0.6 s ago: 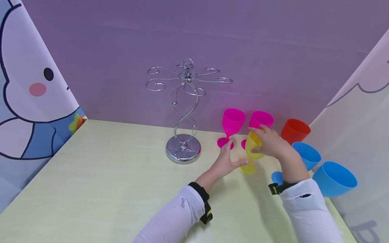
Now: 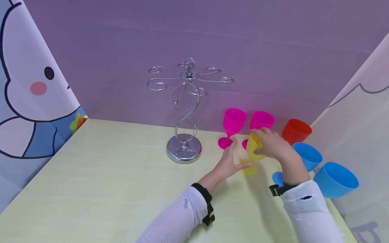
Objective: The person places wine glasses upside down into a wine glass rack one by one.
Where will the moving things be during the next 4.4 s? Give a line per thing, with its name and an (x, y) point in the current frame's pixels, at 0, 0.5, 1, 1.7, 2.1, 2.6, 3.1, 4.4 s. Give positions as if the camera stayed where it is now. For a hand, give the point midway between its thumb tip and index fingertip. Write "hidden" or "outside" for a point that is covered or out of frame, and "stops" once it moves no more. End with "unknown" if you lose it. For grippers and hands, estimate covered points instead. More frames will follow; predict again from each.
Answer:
yellow plastic wine glass: (253, 151) (253, 150) (250, 141) (244, 143) (240, 143) (240, 144) (242, 142) (232, 133)
left hand: (238, 149) (239, 149) (239, 147) (238, 140) (234, 137) (231, 136) (233, 134) (228, 130)
right hand: (247, 142) (247, 143) (246, 137) (247, 142) (246, 147) (245, 150) (248, 150) (274, 137)

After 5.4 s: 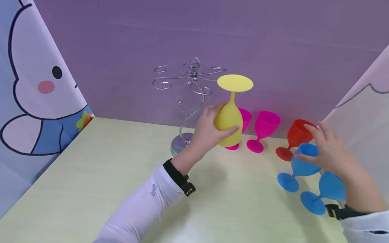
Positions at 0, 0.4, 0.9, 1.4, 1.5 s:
yellow plastic wine glass: (230, 116) (223, 111) (215, 108) (210, 106) (209, 106)
left hand: (229, 115) (223, 110) (214, 107) (208, 106) (206, 105)
right hand: (293, 141) (294, 148) (292, 152) stops

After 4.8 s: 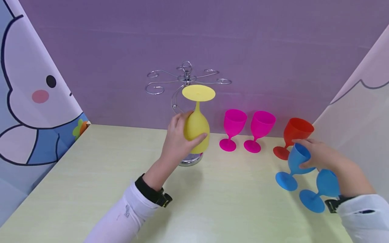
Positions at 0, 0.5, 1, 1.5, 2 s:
left hand: (197, 123) (195, 124) (190, 119) (175, 88) (181, 60)

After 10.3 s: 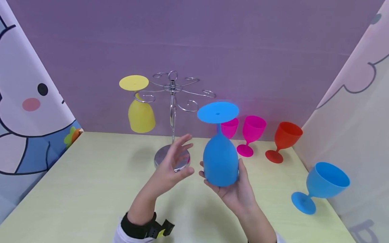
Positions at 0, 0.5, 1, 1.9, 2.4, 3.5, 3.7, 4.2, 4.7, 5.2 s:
blue plastic wine glass: (220, 149) (201, 159) (202, 158) (201, 159) (199, 157) (168, 138) (168, 135) (167, 120) (161, 117) (154, 115)
left hand: (191, 149) (196, 156) (198, 157) (199, 157) (196, 156) (167, 138) (167, 135) (167, 121) (160, 118) (154, 116)
right hand: (228, 153) (214, 161) (214, 161) (212, 161) (216, 156) (284, 144) (294, 154) (310, 165) (309, 172) (309, 173)

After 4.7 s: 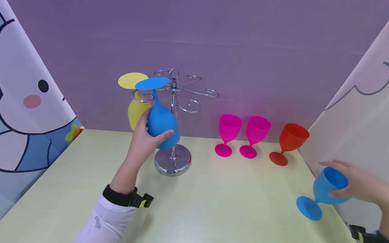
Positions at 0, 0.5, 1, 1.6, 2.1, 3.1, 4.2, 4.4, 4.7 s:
blue plastic wine glass: (160, 117) (153, 115) (149, 116) (151, 120) (151, 122) (150, 125) stops
left hand: (160, 117) (154, 116) (149, 116) (153, 121) (154, 123) (151, 128) (138, 110) (138, 102) (141, 80)

